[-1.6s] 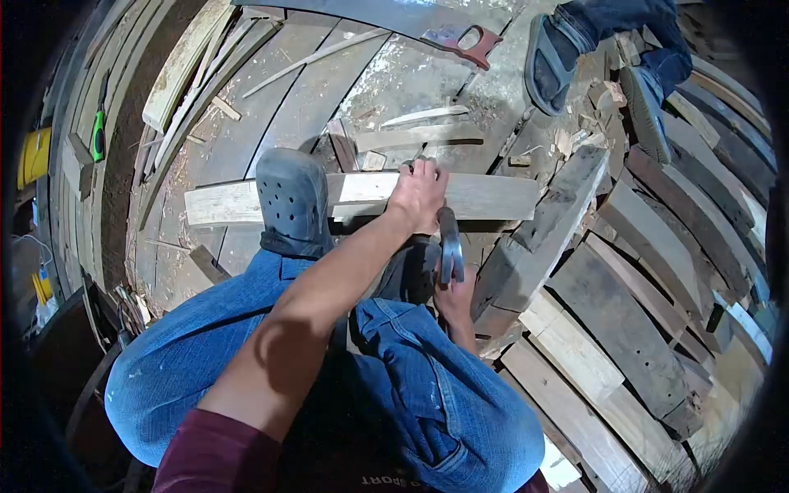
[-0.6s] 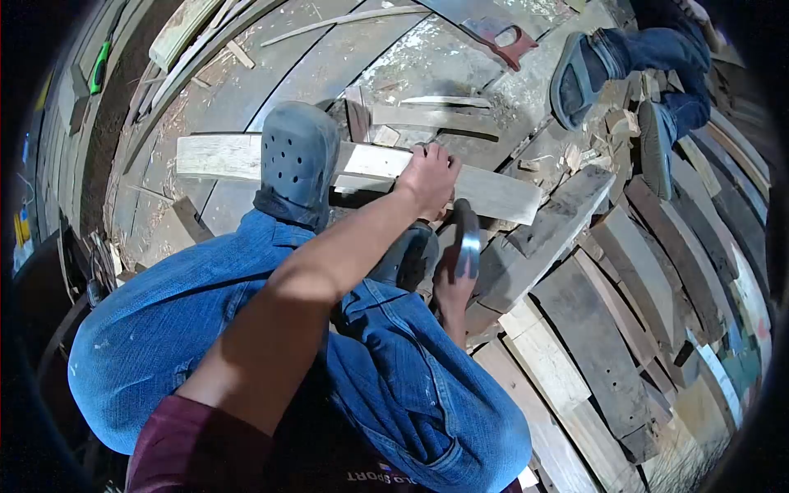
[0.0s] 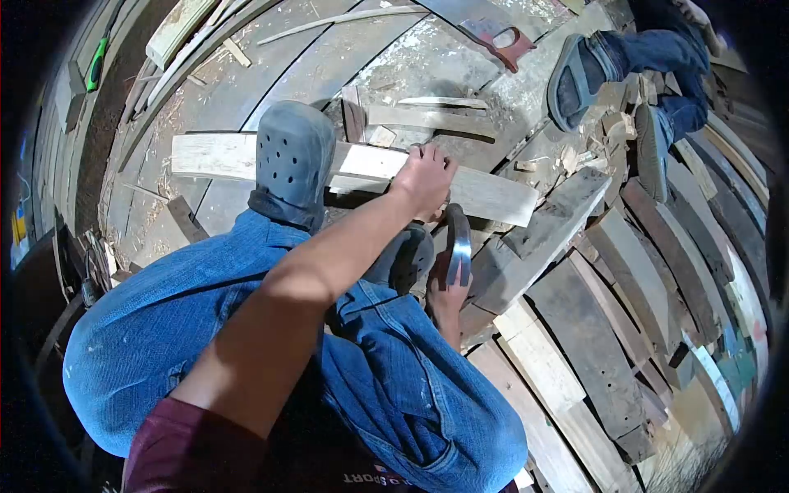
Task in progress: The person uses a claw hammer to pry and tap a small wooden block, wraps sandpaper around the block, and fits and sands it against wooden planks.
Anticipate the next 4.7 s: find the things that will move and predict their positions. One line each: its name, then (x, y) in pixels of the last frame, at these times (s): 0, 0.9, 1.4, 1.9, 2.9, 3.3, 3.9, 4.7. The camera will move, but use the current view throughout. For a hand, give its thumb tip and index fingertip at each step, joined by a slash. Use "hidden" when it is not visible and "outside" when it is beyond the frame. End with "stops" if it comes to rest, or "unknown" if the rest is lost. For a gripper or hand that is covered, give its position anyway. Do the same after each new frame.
claw hammer: (457, 249) (455, 243) (459, 239) (457, 238) (460, 252) (488, 239) (477, 227) (483, 235)
left hand: (436, 193)/(442, 162) (429, 213)/(442, 162) (435, 210)/(444, 159) stops
right hand: (436, 257)/(439, 259) (437, 256)/(439, 254) (443, 251)/(442, 254) (438, 250)/(437, 257) (438, 264)/(441, 265) (490, 250)/(464, 269) (478, 237)/(455, 260) (477, 247)/(455, 264)

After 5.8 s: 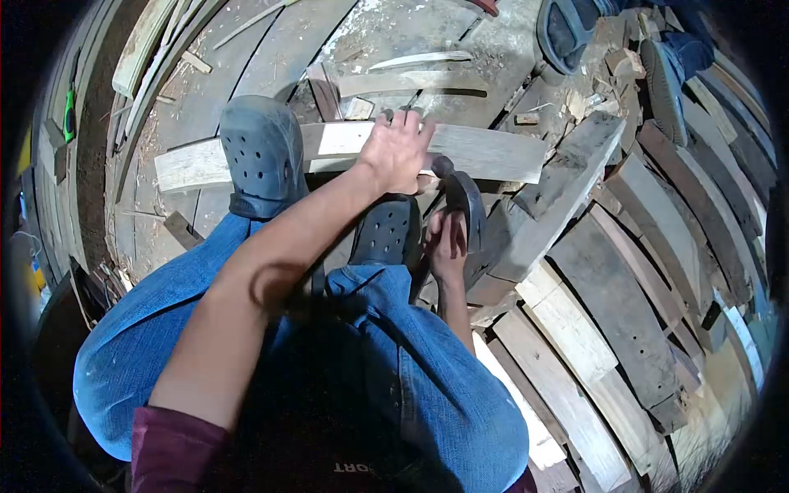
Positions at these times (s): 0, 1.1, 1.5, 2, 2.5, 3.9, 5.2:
claw hammer: (457, 200) (470, 211) (456, 202) (479, 207) (466, 200) (456, 205) (450, 209)
right hand: (450, 209)/(438, 225) (442, 229)/(432, 236) (446, 216)/(433, 229) (462, 214)/(445, 229) (457, 214)/(442, 231) (430, 232)/(431, 227) (420, 227)/(419, 233)

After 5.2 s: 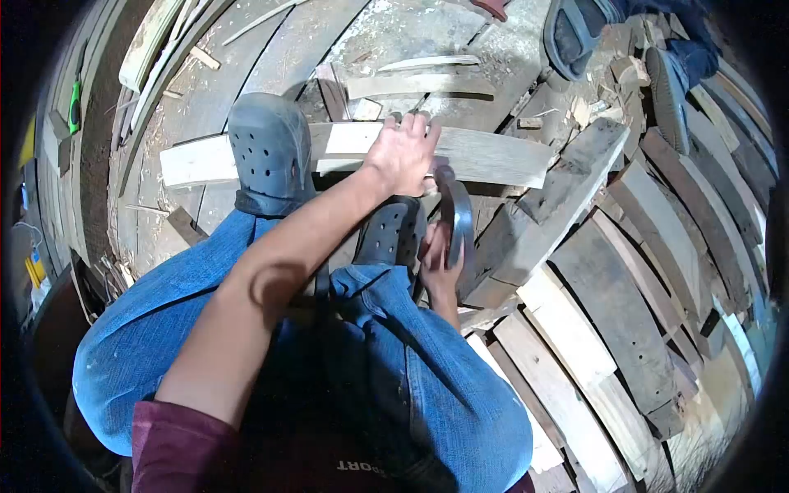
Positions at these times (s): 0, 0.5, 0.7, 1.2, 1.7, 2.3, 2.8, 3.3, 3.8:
claw hammer: (455, 212) (471, 215) (464, 216) (461, 215) (459, 215) (453, 216) (449, 211) (447, 209) (432, 223)
left hand: (428, 173)/(428, 123) (431, 179)/(432, 120) (433, 182)/(431, 122) (414, 172)/(420, 154) stops
right hand: (425, 229)/(423, 234) (435, 243)/(440, 232) (440, 240)/(435, 240) (443, 236)/(438, 235) (429, 234)/(426, 237) (424, 233)/(425, 238) (424, 229)/(424, 229) (429, 224)/(426, 236) (413, 231)/(420, 214)

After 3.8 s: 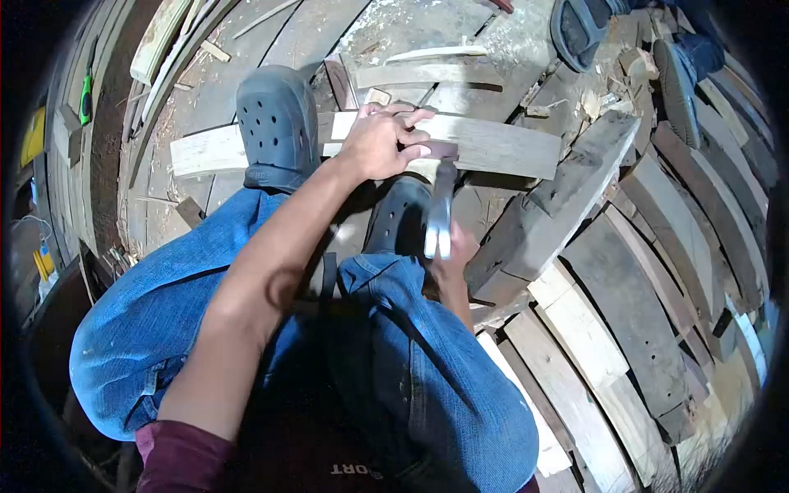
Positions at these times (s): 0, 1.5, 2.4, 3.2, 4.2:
claw hammer: (441, 212) (441, 193) (444, 208) (458, 208) (463, 194)
right hand: (422, 219)/(429, 202) (430, 205)/(433, 218) (429, 219)/(430, 229) (436, 220)/(433, 226) (449, 202)/(442, 209)

